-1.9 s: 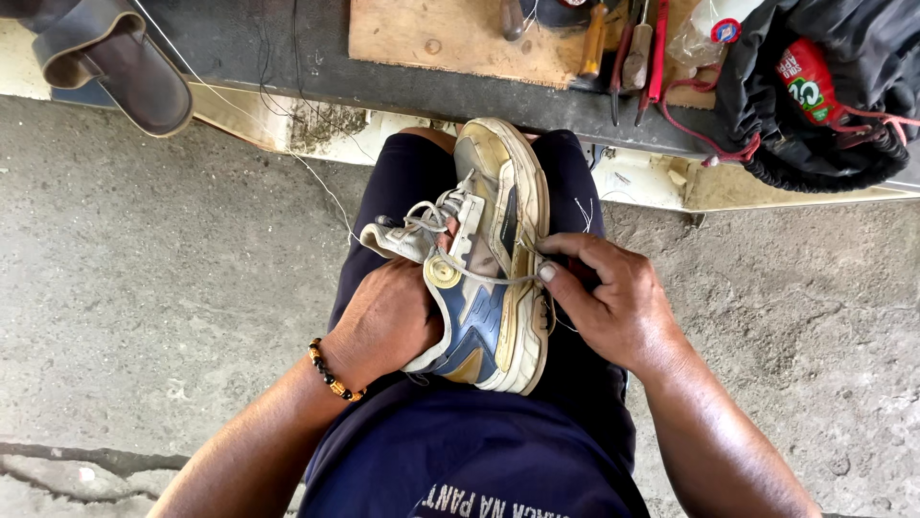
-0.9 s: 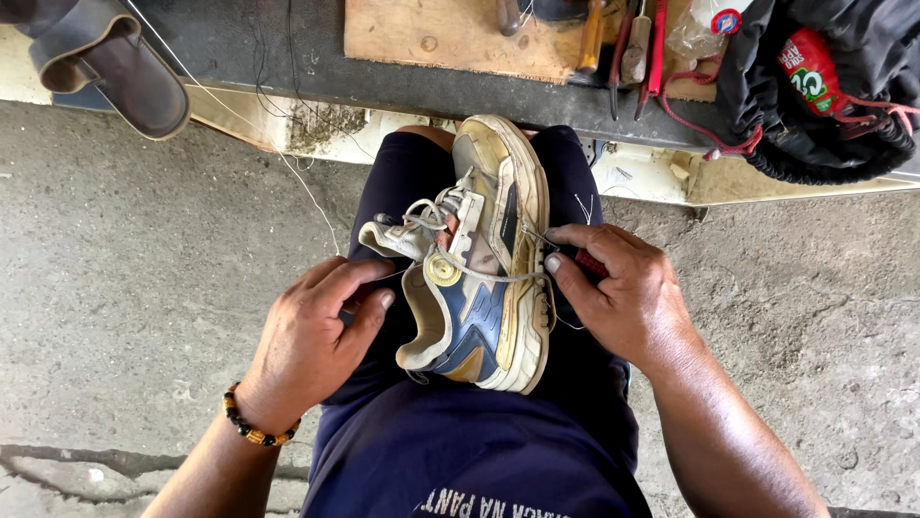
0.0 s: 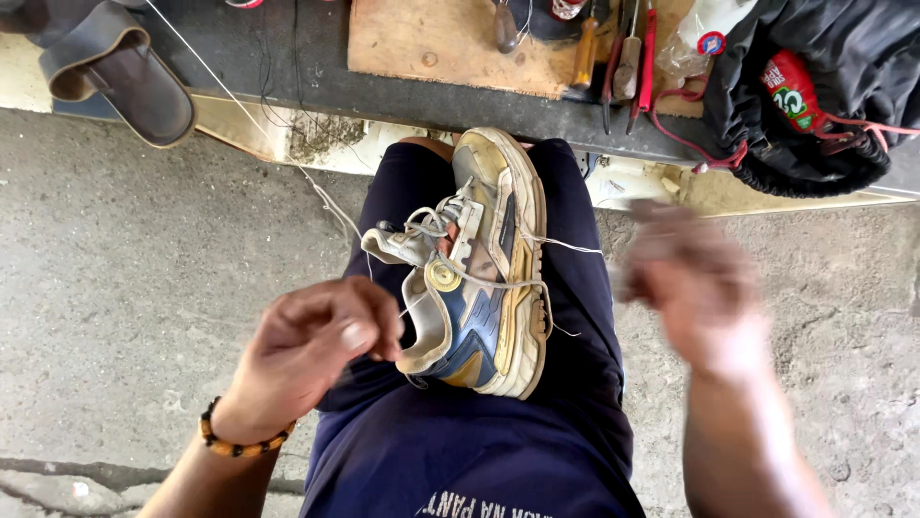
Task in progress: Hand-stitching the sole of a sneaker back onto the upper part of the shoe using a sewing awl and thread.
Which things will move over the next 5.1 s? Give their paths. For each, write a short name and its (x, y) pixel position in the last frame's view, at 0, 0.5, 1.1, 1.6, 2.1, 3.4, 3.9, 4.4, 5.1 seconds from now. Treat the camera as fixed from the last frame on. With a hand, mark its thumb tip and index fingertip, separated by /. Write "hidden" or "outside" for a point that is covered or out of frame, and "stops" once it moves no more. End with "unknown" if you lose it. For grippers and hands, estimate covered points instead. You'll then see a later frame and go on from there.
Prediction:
worn white and blue sneaker: (479, 266) (474, 270) (476, 268) (473, 264) (481, 262) (443, 245) (417, 227) (382, 207) (381, 200)
sewing awl with ribbed red handle: (565, 263) (558, 260) (555, 262) (585, 267) (570, 272) (519, 255) hidden hidden (617, 46)
long white stitching thread: (309, 180) (290, 176) (263, 169) (312, 174) (289, 168) (263, 143) (236, 131) (171, 43) (155, 29)
left hand: (365, 329)/(367, 355) (417, 290)/(395, 293) (338, 279)/(316, 315) (369, 298)/(368, 281) (463, 317)/(476, 239) (497, 277)/(442, 265) (444, 266)/(425, 240) (414, 228)/(391, 215) (429, 229)/(417, 220)
right hand: (651, 251)/(637, 300) (525, 257)/(556, 266) (523, 256)/(553, 267) (566, 275)/(556, 252) (547, 277)/(549, 237) (511, 258)/(502, 232) (501, 248)/(490, 228) (552, 150)/(550, 113) (607, 33)/(611, 10)

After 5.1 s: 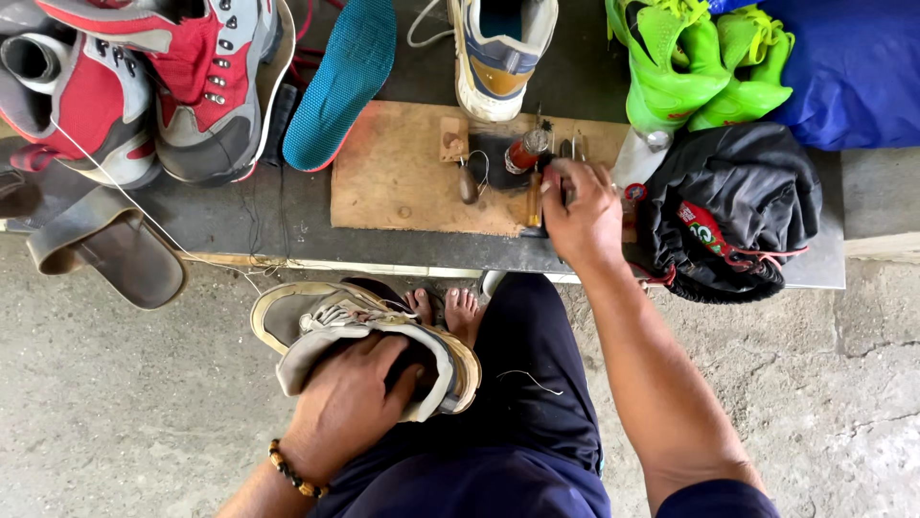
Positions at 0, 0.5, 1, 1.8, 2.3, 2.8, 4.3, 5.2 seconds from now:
worn white and blue sneaker: (367, 342) (370, 345) (364, 350) (366, 340) (368, 340) (359, 337) (365, 342) (427, 410)
slim red craft knife: (587, 196) (587, 196) (587, 196) (611, 182) (488, 338) hidden (426, 360) (477, 323)
left hand: (414, 372)/(403, 362) (404, 406)/(369, 400) (382, 366)/(389, 355) (382, 403)/(361, 381) (395, 396)/(366, 384) (393, 397)/(372, 380) (377, 419)/(353, 400) (368, 340)/(349, 347)
right hand: (553, 183)/(554, 164) (599, 209)/(597, 209) (610, 193)/(611, 175) (642, 186)/(627, 166) (510, 360)/(491, 321) (429, 335)/(424, 326) (447, 383)/(442, 364) (478, 350)/(492, 350)

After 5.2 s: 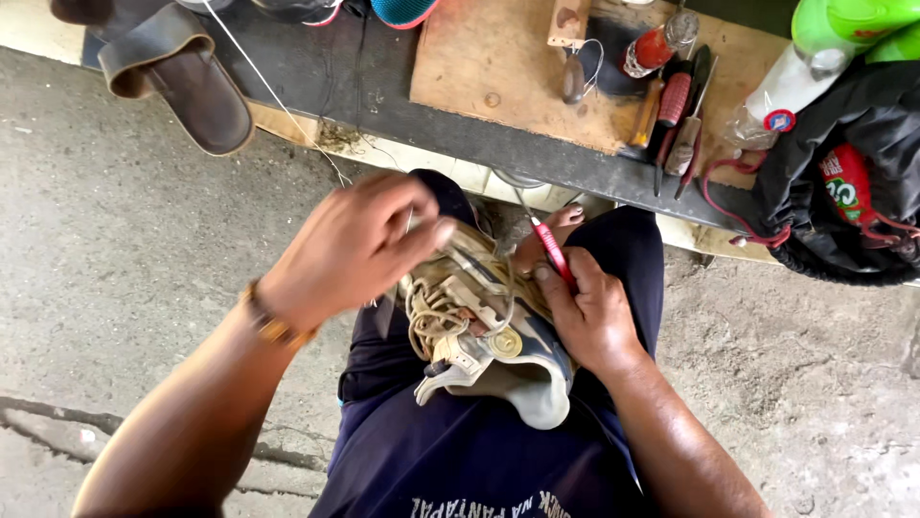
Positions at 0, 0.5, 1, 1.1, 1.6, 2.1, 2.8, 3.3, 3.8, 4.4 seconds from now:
worn white and blue sneaker: (482, 319) (509, 327) (514, 330) (512, 332) (510, 331) (512, 331) (514, 329) (514, 316) stops
slim red craft knife: (549, 245) (595, 256) (583, 302) (577, 306) (571, 303) (563, 295) (563, 292) (582, 284) (746, 108) (732, 124)
left hand: (448, 225)/(422, 232) (551, 247)/(545, 253) (546, 243)/(538, 246) (548, 242)/(540, 248) (549, 247)/(538, 252) (551, 252)/(538, 256) (548, 246)/(537, 252) (530, 199)/(528, 209) (540, 223)/(546, 228) (535, 198)/(537, 201)
right hand: (545, 272)/(559, 277) (581, 276)/(583, 268) (595, 321)/(583, 284) (590, 326)/(577, 291) (583, 320)/(570, 289) (577, 312)/(563, 280) (575, 311)/(562, 278) (591, 300)/(577, 269) (731, 141)/(758, 118) (629, 214)/(629, 185)

